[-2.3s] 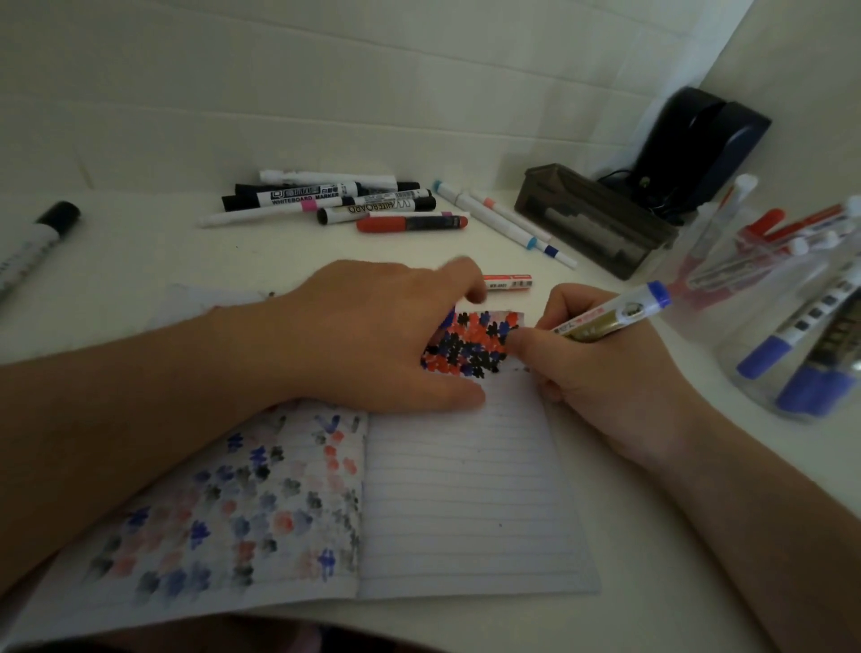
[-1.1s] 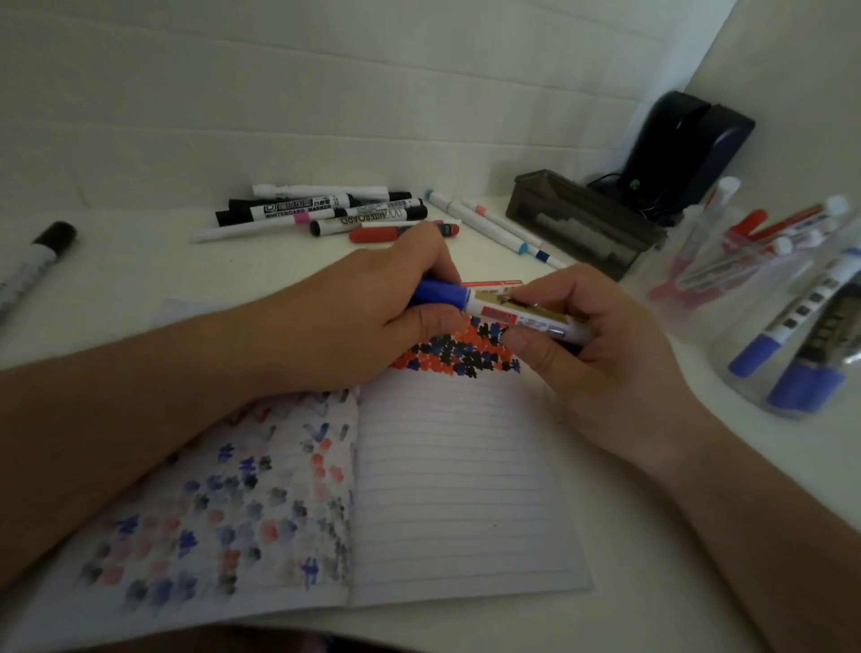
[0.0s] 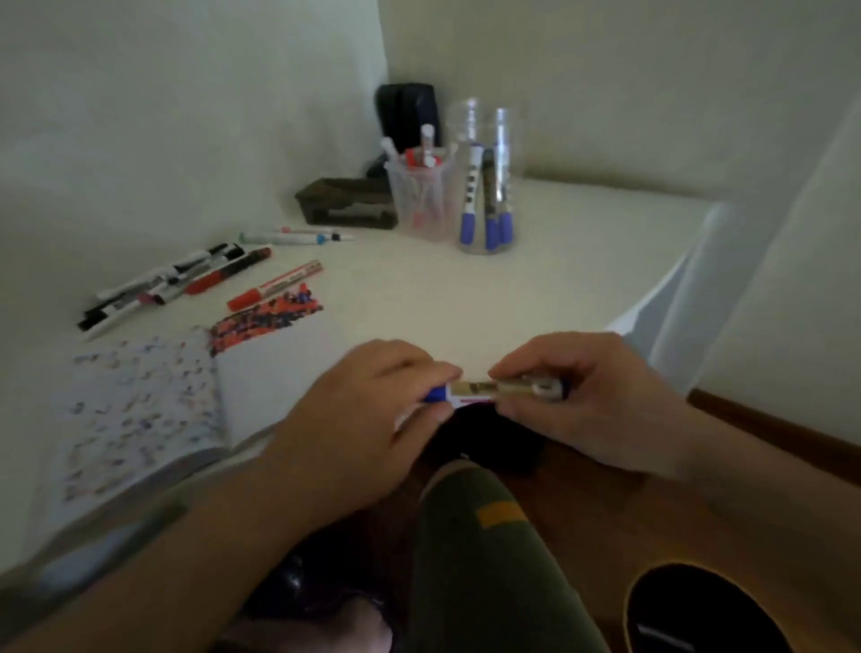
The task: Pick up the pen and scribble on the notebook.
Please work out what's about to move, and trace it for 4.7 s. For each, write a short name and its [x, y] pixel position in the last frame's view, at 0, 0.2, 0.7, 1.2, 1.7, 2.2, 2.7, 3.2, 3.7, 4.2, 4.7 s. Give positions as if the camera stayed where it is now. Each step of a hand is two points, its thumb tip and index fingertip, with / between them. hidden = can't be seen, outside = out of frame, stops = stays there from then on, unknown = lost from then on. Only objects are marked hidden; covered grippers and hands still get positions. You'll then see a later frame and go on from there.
blue-capped marker with gold label: [487, 390] [686, 506] [767, 605] hidden hidden hidden hidden hidden hidden hidden hidden
red and white marker: [274, 285] [274, 285] [274, 285] [274, 285] [252, 273] [255, 262] [292, 213] [310, 266] [326, 265] stops
left hand: [442, 404]/[448, 371] [642, 508]/[646, 472] [757, 508]/[767, 454] [264, 298]/[251, 273] [253, 285]/[245, 268] [239, 276]/[254, 268] [269, 313]/[237, 275] [278, 341]/[282, 303] [276, 339]/[287, 299] stops
right hand: [497, 410]/[488, 386] [701, 532]/[697, 508] [765, 542]/[763, 501] [312, 277]/[296, 266] [254, 273]/[254, 265] [230, 267]/[245, 261] [275, 220]/[271, 213] [283, 284]/[273, 288] [294, 295]/[304, 295] [302, 298]/[311, 296] [302, 298]/[316, 294]

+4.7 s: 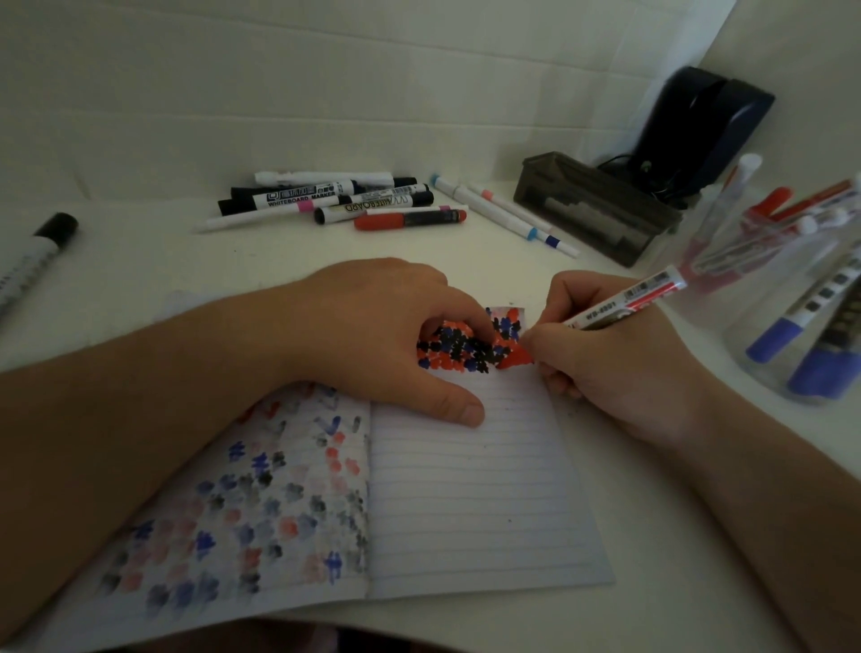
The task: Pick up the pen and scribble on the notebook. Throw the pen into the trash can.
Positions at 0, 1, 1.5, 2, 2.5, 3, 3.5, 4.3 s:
red and white marker: [596, 318] [613, 297] [530, 294] [505, 286] [507, 301] [506, 301] [525, 319] outside
left hand: [495, 412]/[510, 331] [433, 299]/[487, 248] [463, 314]/[494, 256] [488, 296]/[500, 271] [480, 314]/[470, 288] [469, 335]/[479, 292] [529, 343]/[511, 333] outside
right hand: [527, 336]/[554, 345] [538, 306]/[564, 304] [586, 283]/[506, 286] [531, 306]/[530, 289] [509, 314]/[515, 301] [507, 310]/[511, 306] [545, 336]/[551, 344] outside

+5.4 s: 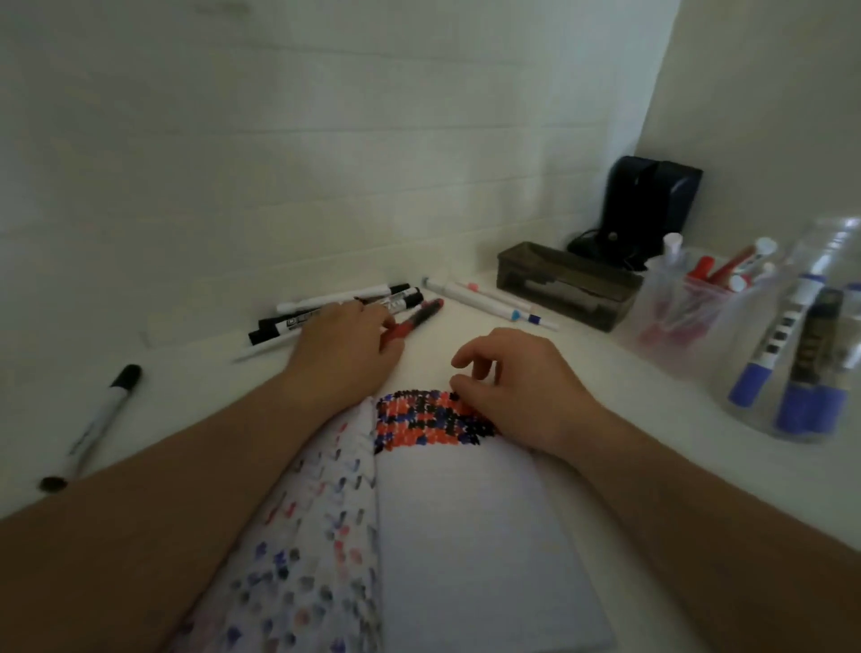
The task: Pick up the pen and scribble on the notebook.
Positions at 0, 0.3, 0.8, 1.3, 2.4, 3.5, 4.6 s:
black marker with red cap: [409, 323] [432, 326] [527, 338] [553, 329] [542, 384] [554, 350] [576, 404]
left hand: [400, 335]/[391, 325] [407, 321]/[392, 321] [495, 348]/[492, 344] [508, 422]/[473, 360] [490, 491]/[483, 417] [455, 390]/[471, 340] [553, 402]/[543, 406]
right hand: [451, 371]/[448, 357] [470, 356]/[464, 353] [490, 328]/[498, 332] [558, 310]/[528, 312] [492, 414]/[515, 413] [504, 362]/[525, 357] [558, 422]/[581, 421]

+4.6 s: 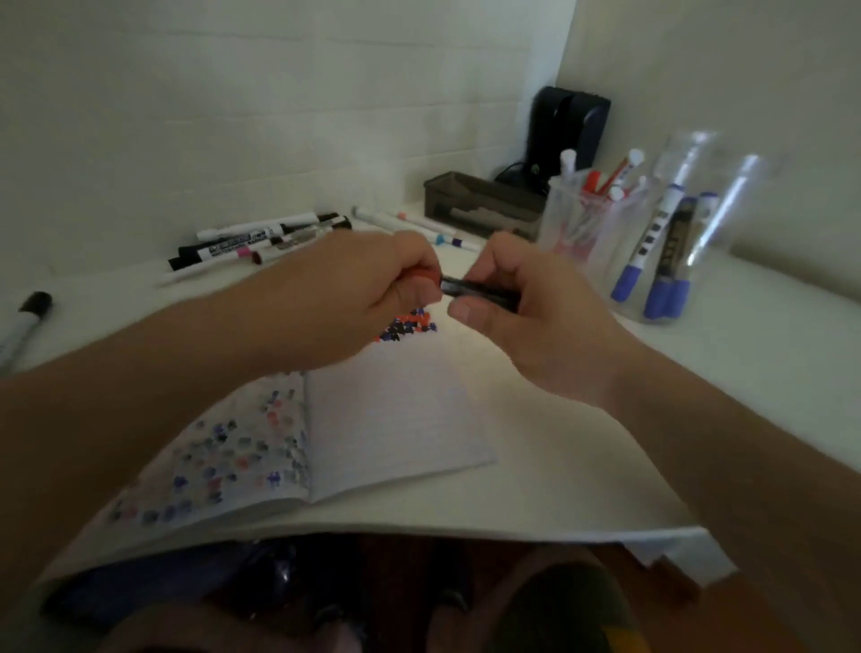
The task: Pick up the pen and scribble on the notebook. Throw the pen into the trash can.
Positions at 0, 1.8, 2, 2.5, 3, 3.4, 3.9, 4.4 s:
thin white pen with pink band: [347, 258] [347, 258] [351, 259] [359, 260] [449, 244] [440, 258] [430, 263] [435, 254]
left hand: [439, 279]/[436, 289] outside [458, 273]/[477, 257] [333, 263]/[321, 264] [385, 263]/[380, 241] [393, 275]/[378, 261] [382, 261]/[398, 246] [399, 282]/[388, 258]
right hand: [449, 301]/[468, 299] [859, 536]/outside [501, 328]/[492, 309] [360, 295]/[356, 283] [402, 215]/[400, 260] [383, 219]/[395, 249] [377, 238]/[404, 262] [397, 217]/[415, 248]

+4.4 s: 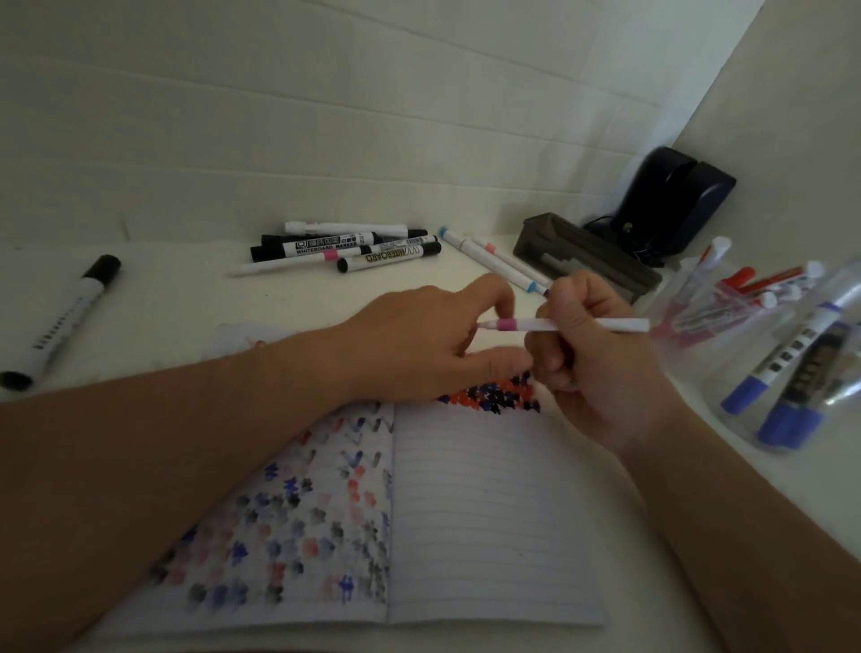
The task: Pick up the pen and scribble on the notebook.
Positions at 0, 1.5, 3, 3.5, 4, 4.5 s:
thin white pen with pink band: [565, 324] [591, 388] [605, 367] [561, 357] [553, 363] [550, 367]
left hand: [531, 355]/[510, 316] [513, 462]/[505, 383] [481, 356]/[499, 345] [495, 348]/[505, 348] [485, 339]/[492, 348] [466, 341]/[486, 348]
right hand: [549, 281]/[561, 322] [520, 397]/[549, 402] [547, 358]/[565, 355] [567, 346]/[539, 343] [545, 357]/[547, 364] [534, 362]/[538, 370]

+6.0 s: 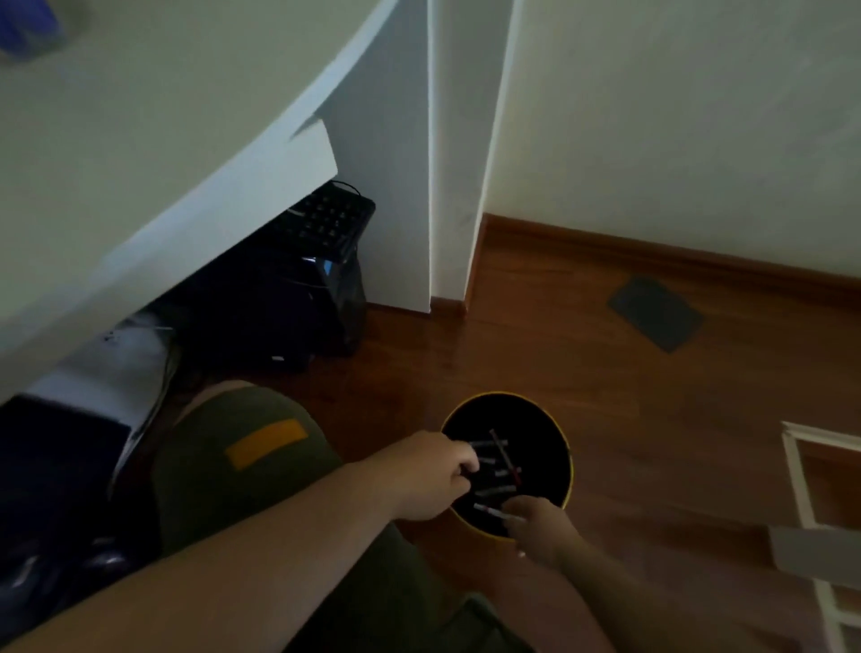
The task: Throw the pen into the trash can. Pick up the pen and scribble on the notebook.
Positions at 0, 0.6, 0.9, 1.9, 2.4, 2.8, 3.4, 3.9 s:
left hand: [470, 474]/[480, 461] [252, 284]/[277, 176] outside outside outside outside outside outside
right hand: [509, 518]/[503, 510] [297, 314]/[298, 256] unknown

